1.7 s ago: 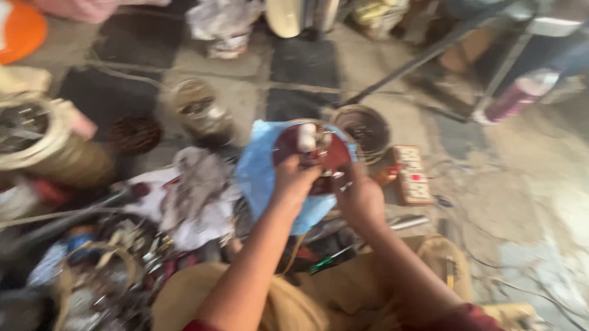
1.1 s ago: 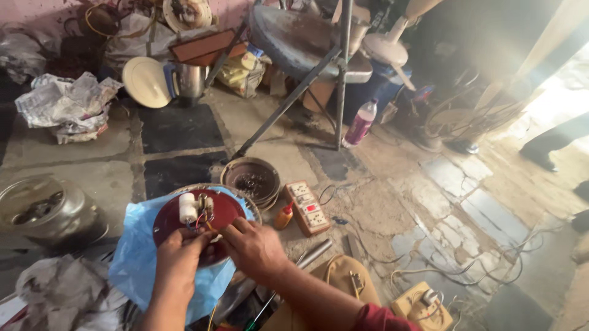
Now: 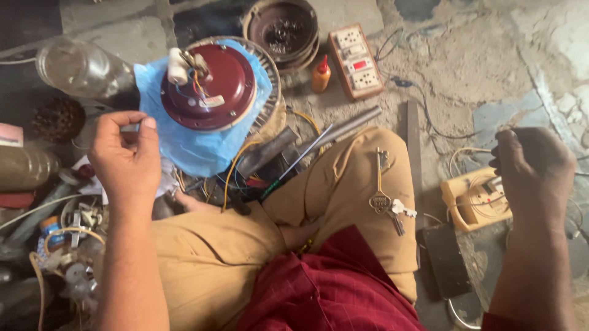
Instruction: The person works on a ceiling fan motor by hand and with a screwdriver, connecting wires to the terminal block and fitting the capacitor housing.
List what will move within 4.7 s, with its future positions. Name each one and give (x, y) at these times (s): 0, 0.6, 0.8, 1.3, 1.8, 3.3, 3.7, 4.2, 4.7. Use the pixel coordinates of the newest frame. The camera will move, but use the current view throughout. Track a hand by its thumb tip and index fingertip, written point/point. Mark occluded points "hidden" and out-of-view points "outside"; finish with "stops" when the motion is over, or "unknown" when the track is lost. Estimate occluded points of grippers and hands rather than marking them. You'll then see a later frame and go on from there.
yellow-handled screwdriver: hidden hidden hidden hidden (274, 217) (238, 93) (229, 87) (233, 89) (239, 88)
thin white power lead: (508, 127) (453, 157) stops
left hand: (152, 121)/(145, 123) (200, 127)/(194, 120) (187, 119)/(181, 111) (203, 108)/(197, 87) (209, 96)/(198, 86) (212, 81)/(190, 60) (213, 79)/(193, 69) (210, 76)/(190, 57) (215, 72)/(194, 50)
right hand: (508, 134)/(504, 141) (349, 213)/(342, 202) (294, 233)/(296, 229) (288, 256)/(286, 238) (284, 230)/(271, 210) (233, 100)/(229, 82) (233, 96)/(227, 81) (228, 89)/(233, 90) (230, 82)/(234, 82)

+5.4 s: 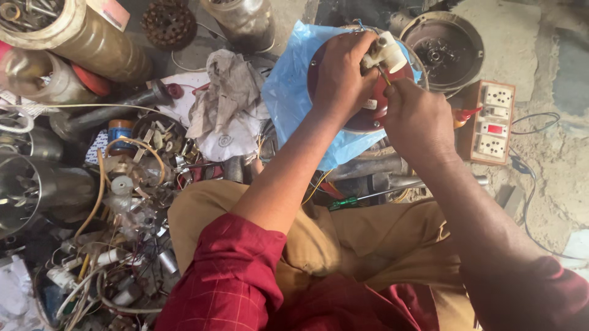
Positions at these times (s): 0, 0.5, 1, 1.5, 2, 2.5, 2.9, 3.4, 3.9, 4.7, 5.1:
maroon ceiling fan motor with white capacitor: (361, 81) (362, 80) (364, 84) (374, 84) (367, 79) (365, 77) (367, 79) (364, 81) (365, 79) stops
yellow-handled screwdriver: (387, 83) (389, 82) (397, 96) (417, 132) (426, 108) (408, 82) (386, 75) (407, 111) (405, 111) (391, 99) (389, 99)
left hand: (373, 71)/(375, 37) (377, 69)/(377, 34) (384, 83)/(377, 48) (341, 67)/(351, 45) (352, 60)/(355, 33) (372, 97)/(382, 78) (358, 89)/(365, 74) (360, 78)/(354, 71) (363, 73)/(356, 69) (339, 60)/(345, 55) (338, 67)/(338, 59)
right hand: (392, 88)/(390, 93) (394, 84)/(380, 94) (397, 102)/(393, 107) (416, 135)/(407, 133) (404, 108)/(409, 95) (389, 89)/(388, 91) (374, 79)/(372, 94) (411, 104)/(400, 87) (411, 118)/(408, 104) (398, 110)/(396, 96) (397, 111)/(395, 97)

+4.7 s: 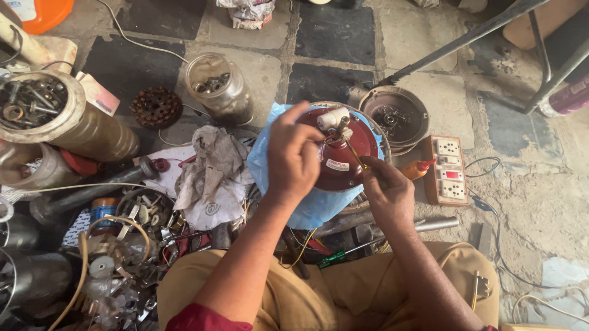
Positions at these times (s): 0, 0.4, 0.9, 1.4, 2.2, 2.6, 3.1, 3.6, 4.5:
left hand: (312, 138)/(316, 134) (312, 144)/(311, 138) (297, 141)/(296, 136) (317, 145)/(307, 142) (332, 143)/(326, 141) (332, 144)/(328, 141) (332, 147)/(329, 144) (334, 149)/(330, 139) (328, 145)/(323, 140)

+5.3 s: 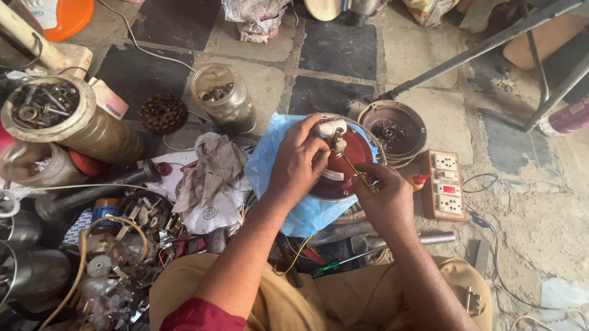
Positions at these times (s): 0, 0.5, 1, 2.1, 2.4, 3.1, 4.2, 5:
yellow-handled screwdriver: (360, 175) (358, 174) (355, 169) (356, 169) (363, 183) (367, 176) (344, 154) (374, 145)
left hand: (327, 154)/(322, 149) (330, 150)/(326, 145) (331, 150)/(328, 146) (333, 151)/(327, 147) (333, 150)/(327, 146) (316, 145)/(313, 137) (331, 146)/(332, 136) (334, 154)/(332, 147)
right hand: (356, 179)/(360, 166) (354, 179)/(358, 166) (358, 171)/(359, 165) (356, 172)/(356, 167) (359, 167)/(352, 170) (366, 168)/(356, 170) (344, 151)/(343, 140) (353, 150)/(353, 141)

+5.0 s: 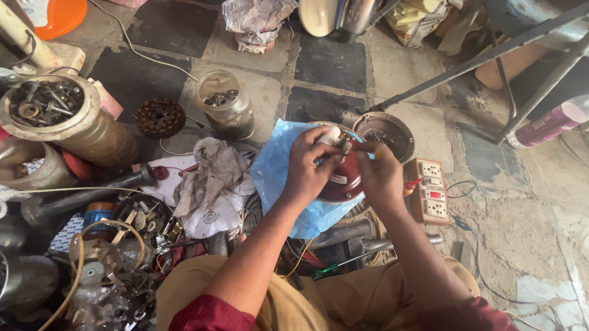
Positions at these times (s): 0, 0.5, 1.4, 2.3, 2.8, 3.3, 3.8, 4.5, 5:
yellow-handled screwdriver: (378, 152) (374, 153) (370, 156) (368, 180) (367, 180) (368, 180) (367, 177) (366, 174) (364, 171)
right hand: (358, 155)/(358, 147) (350, 153)/(349, 147) (347, 156)/(348, 152) (367, 187)/(368, 171) (365, 186)/(366, 170) (365, 185)/(366, 169) (369, 173)/(363, 171) (367, 171)/(364, 174) (365, 176)/(364, 174)

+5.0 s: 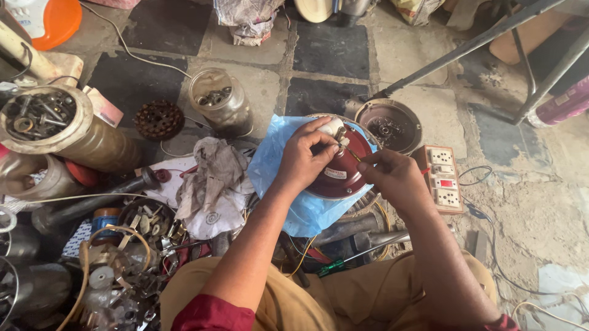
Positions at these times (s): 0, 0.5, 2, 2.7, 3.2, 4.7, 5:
yellow-handled screwdriver: (361, 162) (339, 163) (359, 152) (360, 140) (360, 141) (362, 142) (379, 193)
left hand: (336, 149)/(334, 144) (292, 133)/(291, 127) (324, 159)/(323, 149) (325, 159)/(322, 152) (322, 155)/(320, 150) (324, 151)/(322, 147) (325, 150)/(322, 147)
right hand: (362, 166)/(361, 164) (324, 171)/(331, 166) (342, 159)/(340, 159) (345, 142)/(343, 138) (346, 142)/(342, 138) (349, 143)/(345, 145) (366, 195)/(362, 199)

